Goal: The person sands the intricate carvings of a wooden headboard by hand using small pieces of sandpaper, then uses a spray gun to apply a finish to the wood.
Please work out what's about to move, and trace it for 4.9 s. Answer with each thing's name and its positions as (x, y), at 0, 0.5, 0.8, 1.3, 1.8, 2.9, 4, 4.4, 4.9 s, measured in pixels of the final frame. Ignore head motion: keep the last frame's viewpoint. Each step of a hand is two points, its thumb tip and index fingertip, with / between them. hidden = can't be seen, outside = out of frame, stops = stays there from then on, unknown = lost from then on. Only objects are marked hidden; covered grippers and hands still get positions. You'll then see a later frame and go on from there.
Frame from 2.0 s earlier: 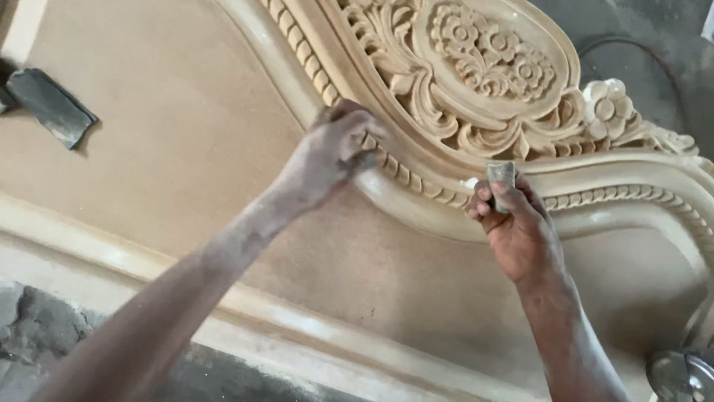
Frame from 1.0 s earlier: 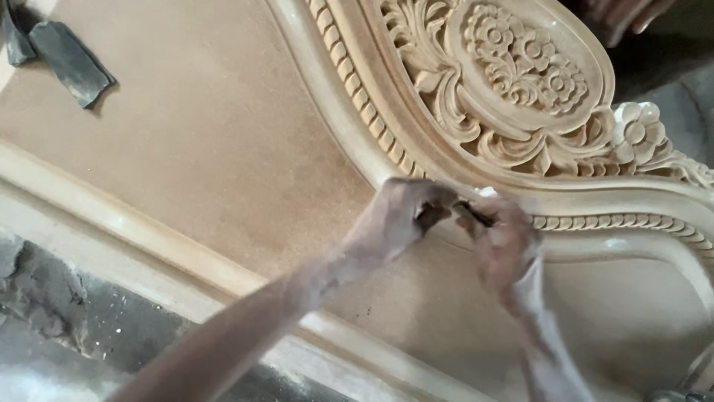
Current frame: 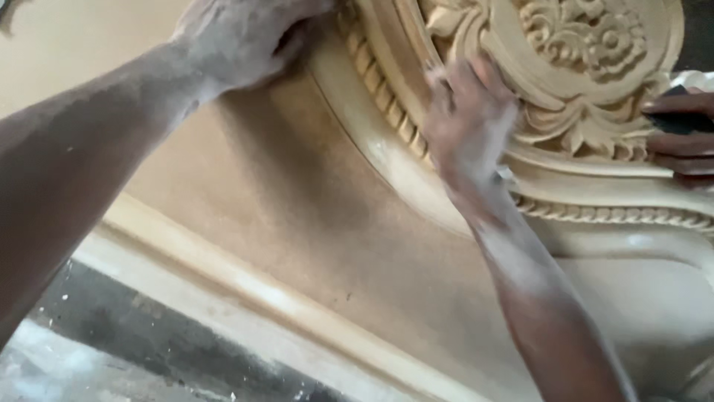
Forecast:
small folded piece of gray sandpaper: (432, 70) (406, 11) (411, 39) (420, 90) (430, 103) (531, 162) (608, 180) hidden hidden
left hand: (309, 34)/(325, 10) (310, 28)/(326, 0) (303, 21)/outside (278, 29)/outside (283, 4)/outside (301, 4)/outside outside (294, 10)/outside outside
right hand: (447, 107)/(450, 108) (421, 39)/(422, 60) (410, 32)/(419, 55) (419, 74)/(422, 82) (432, 99)/(443, 107) (507, 150)/(533, 147) (608, 174)/(613, 174) outside outside

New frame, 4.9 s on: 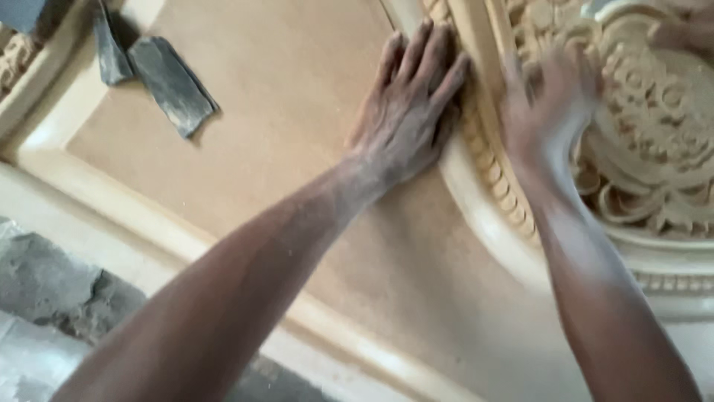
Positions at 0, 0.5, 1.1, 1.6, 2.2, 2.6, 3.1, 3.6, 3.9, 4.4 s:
small folded piece of gray sandpaper: hidden hidden (581, 223) (504, 365) outside outside (569, 243) (608, 263) (525, 208) (529, 197)
left hand: (451, 113)/(457, 57) (451, 117)/(460, 59) (445, 125)/(461, 70) (447, 177)/(470, 147) outside (485, 387)/(490, 384) (395, 123)/(408, 100) (392, 114)/(401, 96) (395, 118)/(406, 101) (392, 111)/(390, 101)
right hand: (508, 70)/(529, 91) (520, 143)/(543, 168) (578, 222)/(593, 232) (509, 373)/(521, 353) outside outside/(538, 400) (573, 244)/(573, 238) (622, 284)/(608, 269) (529, 243)/(525, 222) (531, 247)/(527, 227)

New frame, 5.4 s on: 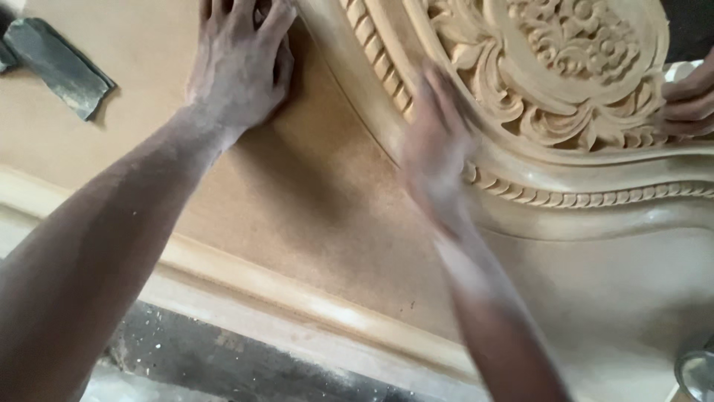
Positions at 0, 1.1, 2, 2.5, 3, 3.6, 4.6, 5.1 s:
left hand: (280, 49)/(283, 7) outside outside outside outside outside outside outside
right hand: (436, 104)/(428, 70) outside outside outside outside outside outside outside

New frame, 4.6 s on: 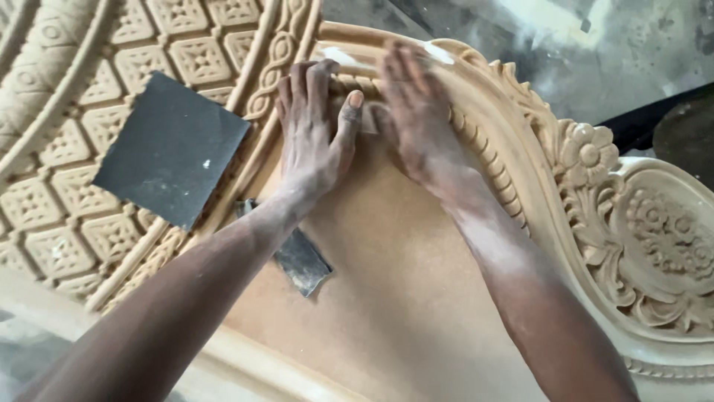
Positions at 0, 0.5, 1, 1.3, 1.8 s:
left hand: (356, 96)/(333, 64) (321, 88)/(294, 56) (318, 91)/(289, 55) stops
right hand: (388, 105)/(400, 56) (375, 100)/(364, 59) (349, 102)/(328, 61) (341, 95)/(333, 61) (365, 89)/(344, 61)

